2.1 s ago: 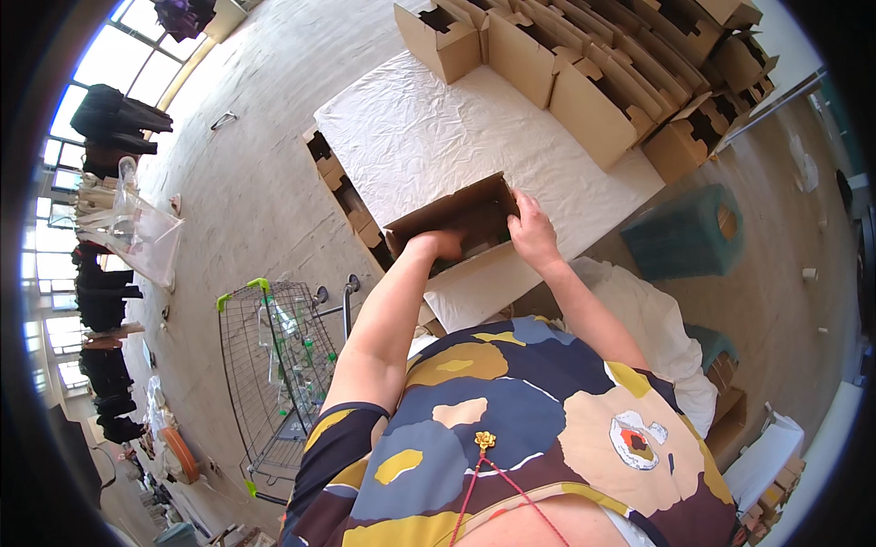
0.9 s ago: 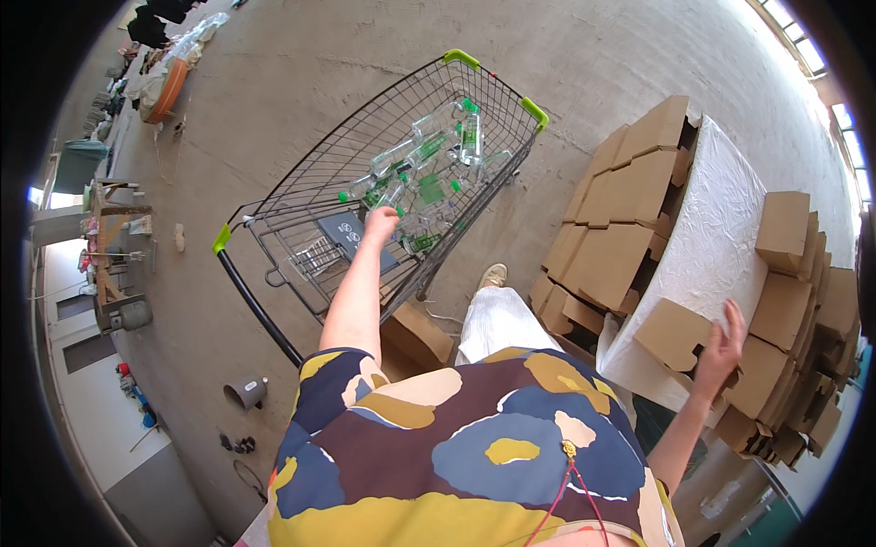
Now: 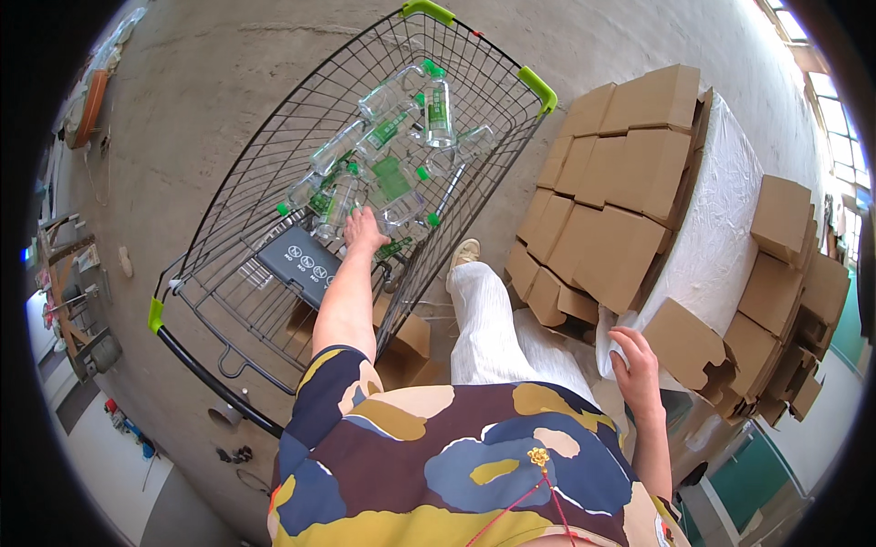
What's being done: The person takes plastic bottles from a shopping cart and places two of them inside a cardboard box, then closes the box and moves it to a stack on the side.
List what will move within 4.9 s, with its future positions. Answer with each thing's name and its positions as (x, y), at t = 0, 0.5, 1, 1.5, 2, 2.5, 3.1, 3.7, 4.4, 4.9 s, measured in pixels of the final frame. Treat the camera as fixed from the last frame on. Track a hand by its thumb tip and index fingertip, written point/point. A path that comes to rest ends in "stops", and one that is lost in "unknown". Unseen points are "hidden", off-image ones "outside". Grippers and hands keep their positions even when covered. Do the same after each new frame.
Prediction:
clear bluish plastic bottle: (342, 205) (398, 205) (709, 381) (761, 439) (712, 372) (698, 356) (680, 330) (689, 331) (697, 346) (697, 346)
left hand: (387, 243)/(367, 215) (369, 236)/(366, 234) (649, 398)/(671, 316) (732, 432)/(751, 391) (691, 357)/(703, 339) (686, 334)/(684, 329) (670, 310)/(666, 306) (676, 316)/(670, 306) (722, 362)/(730, 354) (681, 379)/(705, 353)
right hand: (617, 354)/(617, 334) (610, 363)/(610, 347) (643, 411)/(669, 379) (706, 430)/(719, 412) (706, 385)/(715, 373) (703, 387)/(714, 373) (700, 393)/(712, 375) (700, 390)/(710, 373) (705, 389)/(715, 376) (701, 387)/(709, 367)

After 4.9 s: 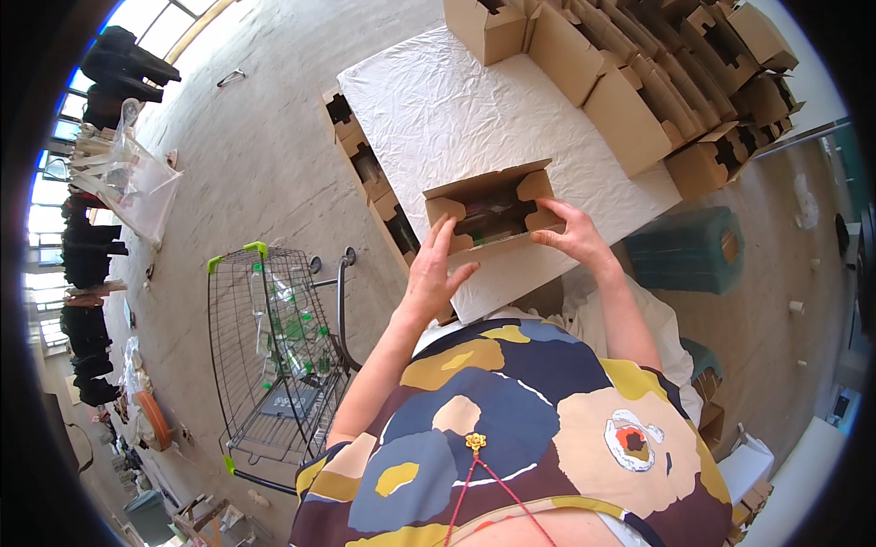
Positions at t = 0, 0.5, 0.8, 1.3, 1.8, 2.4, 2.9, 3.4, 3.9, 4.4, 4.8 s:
brown cardboard box: (490, 211) (489, 213) (495, 214) (490, 218) (498, 218) (499, 248) (419, 368) (454, 362) (454, 331) (455, 323) (454, 321)
left hand: (473, 263)/(454, 221) (449, 235)/(433, 186) (452, 242)/(455, 207) (456, 230)/(452, 218) (453, 207)/(434, 202) (437, 246)/(420, 231) (361, 383)/(352, 360) (410, 367)/(400, 350) (417, 341)/(404, 320) (417, 332)/(404, 314) (412, 321)/(405, 309)
right hand: (532, 234)/(543, 202) (540, 217)/(554, 187) (540, 214)/(553, 196) (532, 173)/(547, 161) (537, 179)/(538, 190) (540, 204)/(536, 207) (447, 343)/(455, 319) (478, 339)/(489, 332) (495, 324)/(502, 314) (499, 316)/(507, 308) (493, 313)/(508, 303)

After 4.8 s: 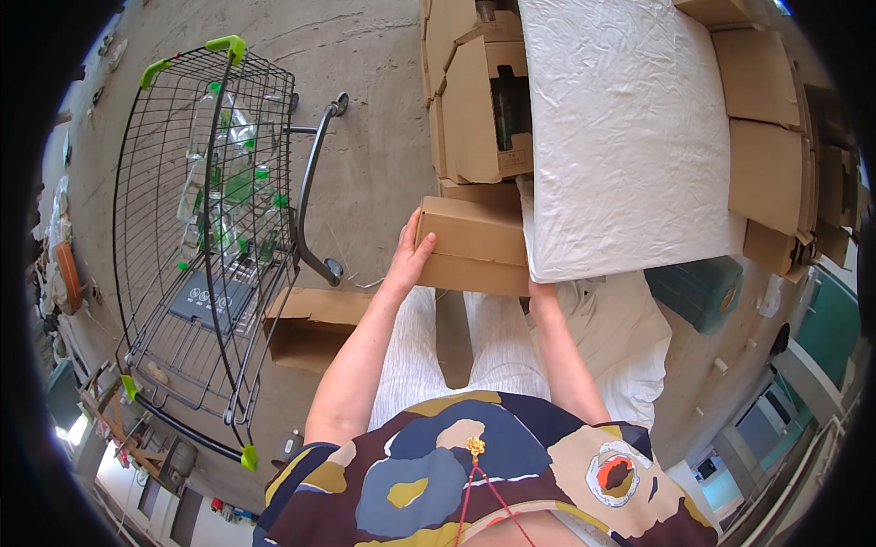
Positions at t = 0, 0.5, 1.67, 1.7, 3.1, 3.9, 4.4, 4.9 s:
brown cardboard box: (475, 248) (483, 243) (491, 225) (490, 225) (491, 237) stops
left hand: (434, 235)/(419, 210) (450, 231)/(427, 206) (471, 227)/(440, 205) (470, 228)/(439, 207) (483, 205)/(483, 206) (537, 222)/(521, 201) (535, 214)/(526, 194) (574, 54)/(568, 36)
right hand: (526, 257)/(540, 249) (545, 255)/(560, 247) (581, 238)/(575, 228) (580, 239)/(574, 228) (656, 180)/(647, 167) outside (732, 142)/(731, 113) (689, 283)/(682, 267)

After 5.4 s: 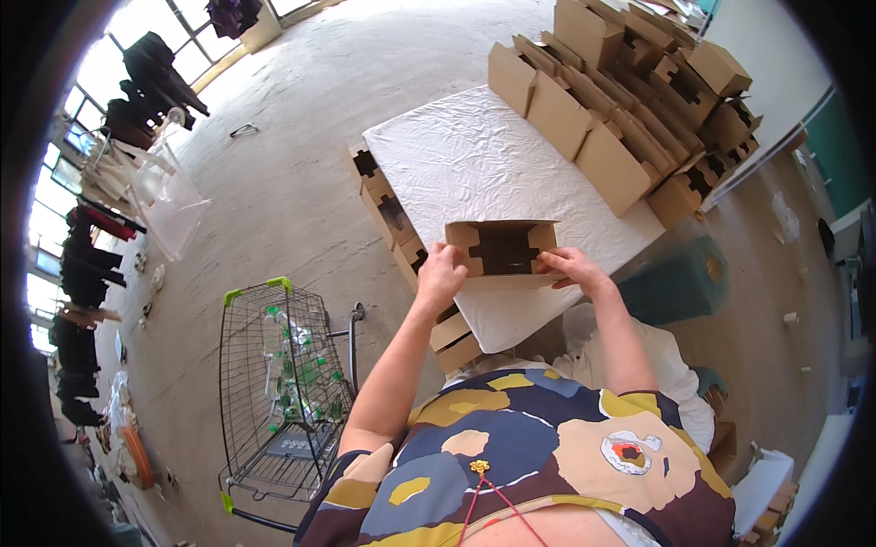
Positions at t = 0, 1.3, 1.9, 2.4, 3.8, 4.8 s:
brown cardboard box: (501, 253) (496, 250) (506, 245) (498, 255) (486, 239) (462, 245)
clear bottle with green cap: hidden hidden hidden hidden (306, 401) (266, 375)
left hand: (460, 267)/(460, 257) (469, 262)/(456, 238) (439, 262)/(444, 235) (447, 258)/(447, 230) (322, 411)/(311, 417) (277, 398)/(284, 385)
right hand: (542, 256)/(539, 262) (521, 256)/(519, 236) (555, 228)/(543, 218) (567, 225)/(552, 218) (543, 244)/(538, 237) (515, 250)/(505, 238)

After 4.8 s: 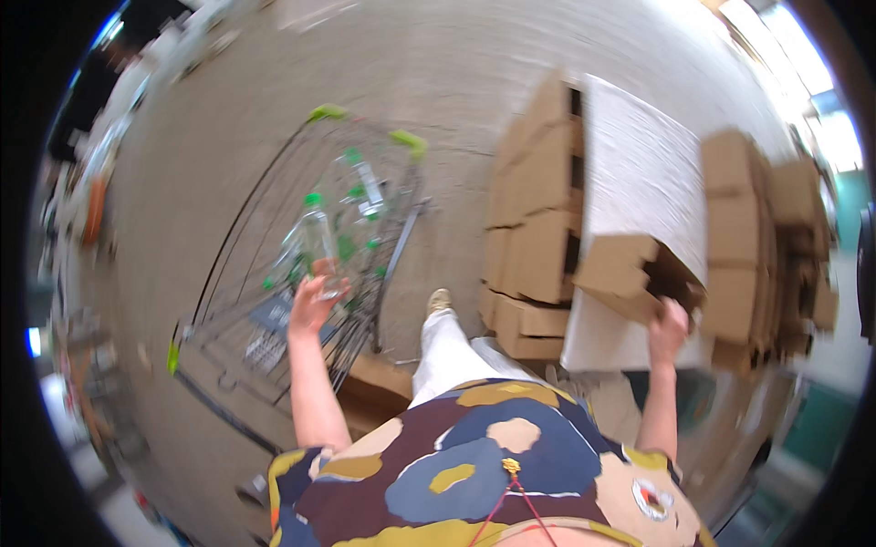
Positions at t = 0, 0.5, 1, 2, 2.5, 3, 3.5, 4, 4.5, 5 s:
brown cardboard box: (638, 279) (668, 299) (664, 288) (645, 278) (637, 275) (633, 285) (644, 274) (660, 286) (666, 290) (663, 284)
clear bottle with green cap: (322, 246) (681, 298) (637, 284) (630, 269) stops
clear bottle with green cap: hidden hidden hidden (361, 186) (361, 186) (368, 186) (356, 211) (567, 212) (662, 296) (620, 288)
left hand: (319, 281)/(330, 263) (647, 339)/(662, 289) (622, 285)/(629, 258) (606, 241)/(614, 228) (354, 221)/(344, 215) (388, 206)/(367, 205) (343, 218)/(353, 222) (512, 253)/(519, 204) (643, 295)/(654, 271) (600, 282)/(598, 280)
right hand: (661, 314)/(663, 299) (647, 324)/(648, 311) (648, 321)/(652, 304) (652, 308)/(658, 292) (629, 299)/(642, 283) (629, 317)/(642, 302) (624, 303)/(637, 286) (643, 321)/(646, 306) (642, 327)/(644, 313) (643, 319)/(646, 304)

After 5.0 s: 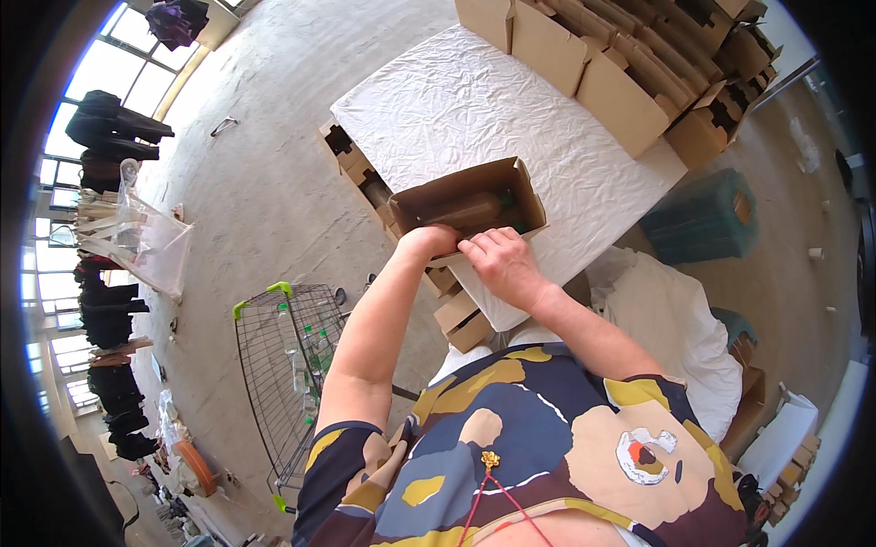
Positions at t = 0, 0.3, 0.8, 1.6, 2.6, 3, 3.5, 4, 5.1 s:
brown cardboard box: (467, 211) (465, 213) (468, 211) (466, 209) (470, 216) (468, 216) (475, 220) (482, 216) (335, 272)
left hand: (456, 248)/(463, 243) (421, 209)/(419, 194) (451, 253)/(434, 220) (456, 223)/(425, 176) (433, 247)/(425, 220) (422, 226)/(395, 200) (433, 224)/(410, 208) (431, 221)/(421, 221) (299, 279)/(289, 262)
right hand: (478, 258)/(467, 245) (522, 219)/(522, 201) (528, 204)/(531, 188) (524, 209)/(518, 195) (525, 203)/(537, 184) (515, 179)/(522, 173) (513, 178)/(517, 180) (520, 177)/(521, 192) (379, 260)/(397, 238)

